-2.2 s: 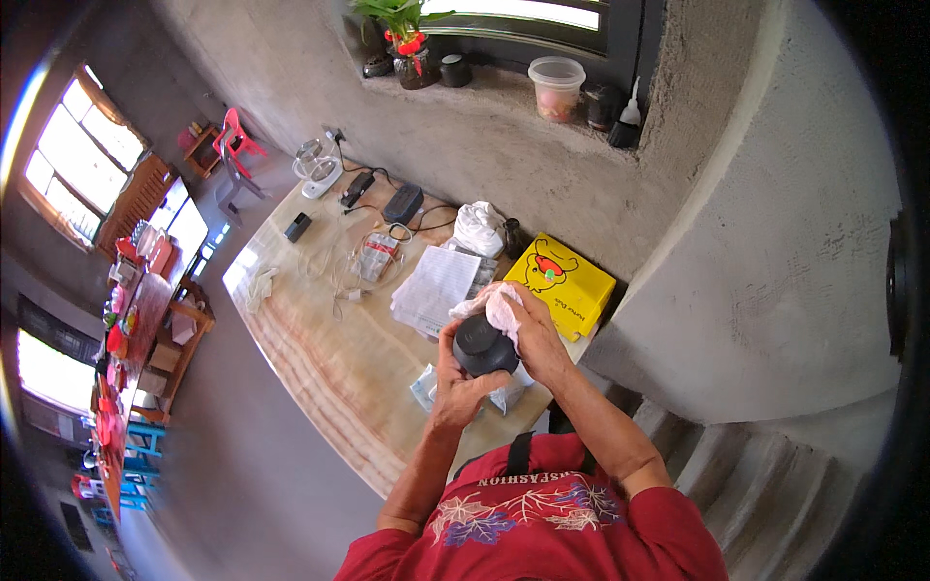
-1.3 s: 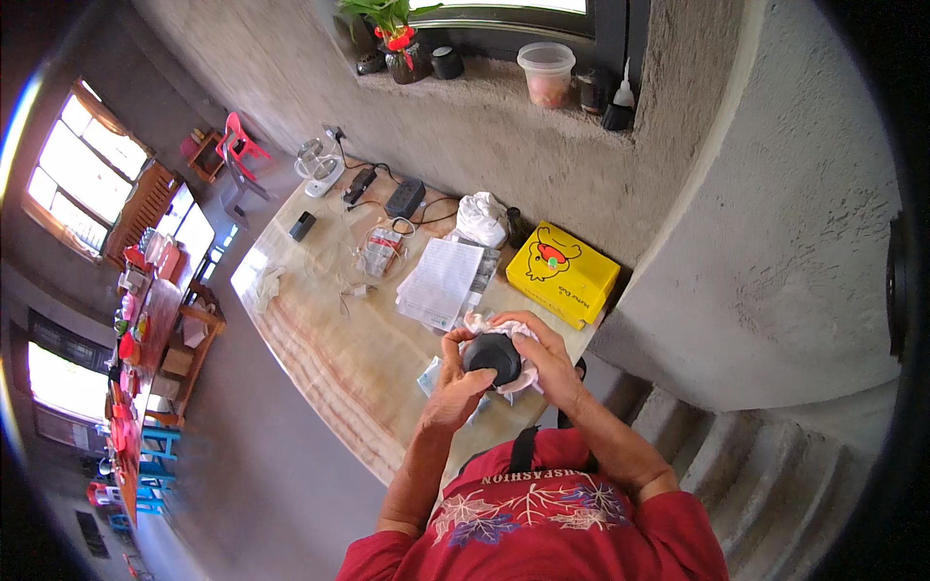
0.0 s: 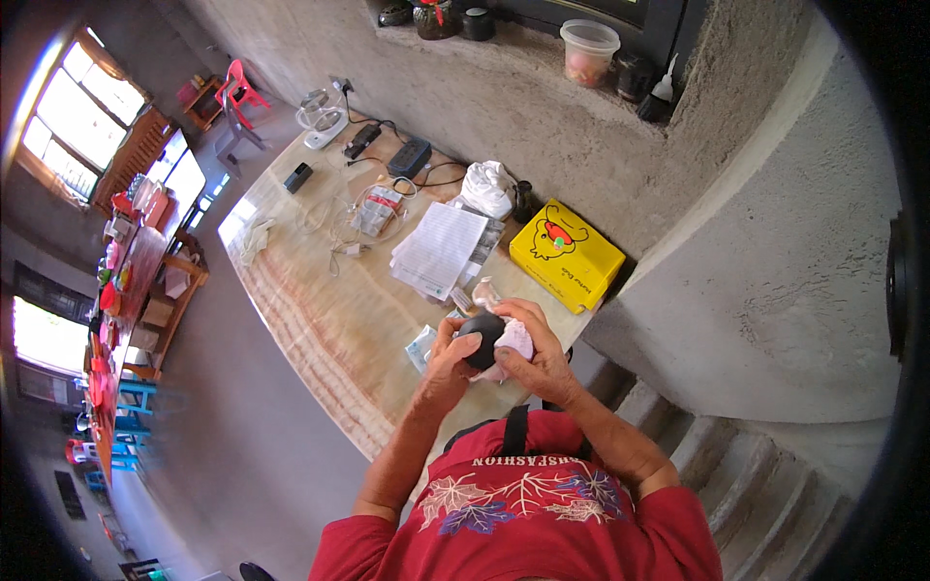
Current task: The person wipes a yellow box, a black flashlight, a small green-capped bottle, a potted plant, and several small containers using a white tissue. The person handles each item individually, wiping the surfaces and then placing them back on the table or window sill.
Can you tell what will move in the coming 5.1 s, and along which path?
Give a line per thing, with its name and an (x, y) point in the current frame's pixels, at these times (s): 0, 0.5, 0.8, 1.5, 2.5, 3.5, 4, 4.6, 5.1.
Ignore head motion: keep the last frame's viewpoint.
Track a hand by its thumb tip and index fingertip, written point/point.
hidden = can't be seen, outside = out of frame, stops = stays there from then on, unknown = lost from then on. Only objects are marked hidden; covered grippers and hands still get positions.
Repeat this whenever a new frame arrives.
black lidded jar: (481, 340) (455, 315) (467, 315) (462, 308) (456, 321) (498, 348) (474, 354) (508, 367) (498, 329)
crumpled white tissue: (510, 346) (467, 330) (485, 332) (472, 337) (493, 349) (488, 303) (508, 369) (506, 321) (541, 338)
left hand: (474, 339)/(476, 320) (430, 307)/(465, 295) (453, 310)/(479, 300) (438, 302)/(461, 295) (441, 320)/(452, 305) (523, 370)/(476, 315) (505, 367)/(458, 327) (529, 389)/(497, 341) (532, 356)/(479, 306)
right hand: (502, 354)/(501, 309) (472, 328)/(473, 292) (483, 342)/(492, 298) (478, 328)/(471, 313) (500, 346)/(486, 334) (502, 311)/(481, 311) (513, 356)/(502, 321) (511, 313)/(483, 311) (536, 336)/(503, 334)

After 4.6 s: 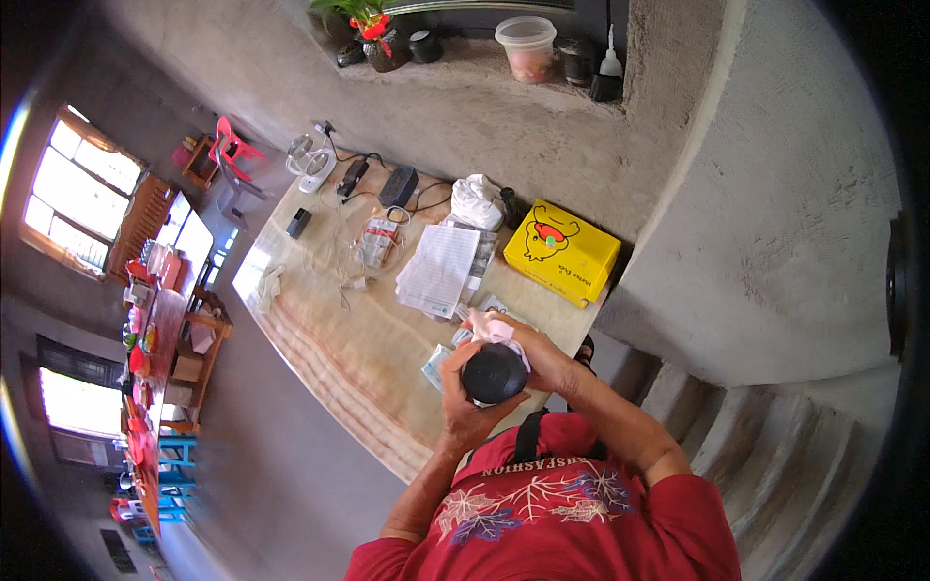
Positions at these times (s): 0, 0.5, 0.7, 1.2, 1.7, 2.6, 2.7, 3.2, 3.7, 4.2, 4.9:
black lidded jar: (494, 373) (478, 339) (476, 318) (477, 216) (451, 63) (452, 48) stops
crumpled white tissue: (491, 330) (529, 340) (534, 354) (544, 286) (582, 252) (582, 262) (587, 271) (564, 151) (481, 208) (444, 320) (429, 328)
clear plastic tub with colorful contents: (526, 49) (526, 49) (526, 49) (526, 49) (526, 49) (529, 50) (521, 52) (494, 152) (454, 243) (416, 280) (398, 290)
left hand: (524, 392)/(481, 350) (520, 359)/(461, 319) (512, 338)/(460, 304) (507, 231)/(461, 207) (472, 68)/(433, 58) (555, 82)/(512, 52) (547, 81)/(503, 57) (516, 168)/(472, 153) (489, 269)/(411, 235) (422, 300)/(393, 269) (392, 318)/(395, 284)
right hand: (494, 321)/(469, 323) (524, 339)/(491, 343) (529, 336)/(505, 344) (546, 267)/(522, 277) (593, 225)/(569, 243) (595, 239)/(573, 252) (596, 257)/(581, 260) (570, 158)/(566, 133) (473, 180)/(459, 185) (449, 310)/(454, 257) (444, 332)/(440, 288)

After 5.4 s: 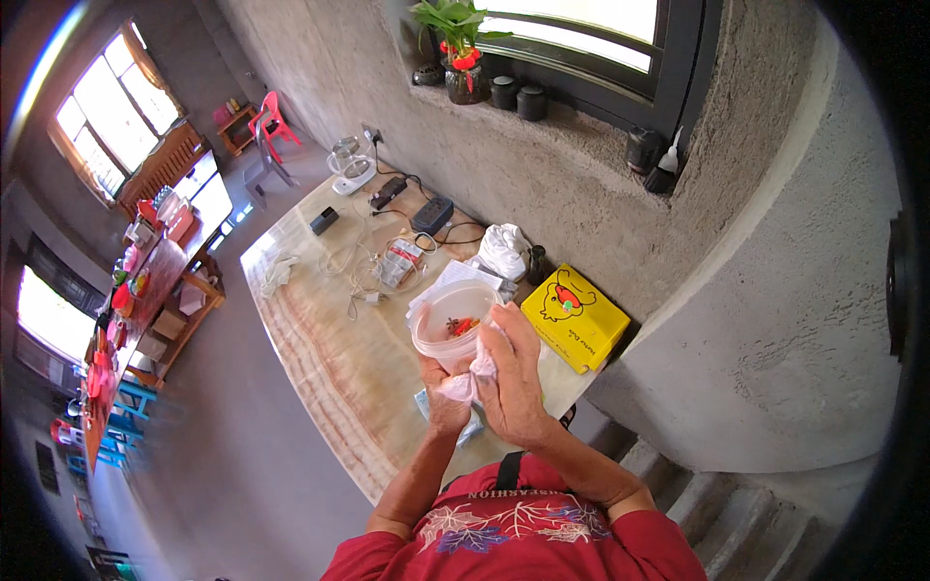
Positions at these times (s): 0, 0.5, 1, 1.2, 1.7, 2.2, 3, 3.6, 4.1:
crumpled white tissue: (471, 375) (513, 321) (481, 365) (504, 326) (476, 381) (475, 388) (476, 375) (497, 373) (505, 341)
clear plastic tub with colorful contents: (456, 328) (471, 351) (451, 356) (477, 372) (444, 346) (450, 353) (436, 341) (441, 349) (472, 375)
left hand: (472, 355)/(432, 315) (441, 361)/(440, 328) (487, 392)/(442, 326) (491, 407)/(465, 337) (464, 381)/(432, 324) (473, 381)/(437, 329) (455, 372)/(428, 319) (460, 378)/(432, 332) (462, 414)/(452, 341)
right hand: (484, 366)/(491, 319) (511, 320)/(504, 296) (487, 356)/(488, 319) (498, 319)/(488, 300) (484, 374)/(486, 335) (486, 384)/(492, 345) (488, 374)/(493, 332) (506, 367)/(508, 335) (494, 325)/(478, 315)

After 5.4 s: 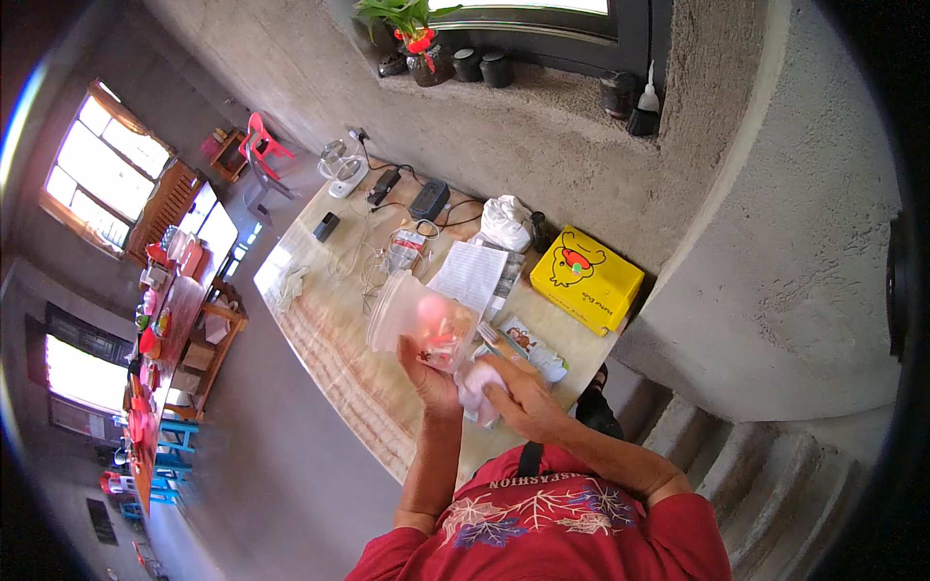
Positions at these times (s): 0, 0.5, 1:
crumpled white tissue: (480, 389) (498, 309) (532, 373)
clear plastic tub with colorful contents: (423, 322) (472, 347) (508, 378)
left hand: (398, 339)/(426, 305) (480, 369)/(457, 312) (526, 420)/(496, 345)
right hand: (495, 382)/(487, 350) (501, 314)/(496, 278) (543, 373)/(527, 347)

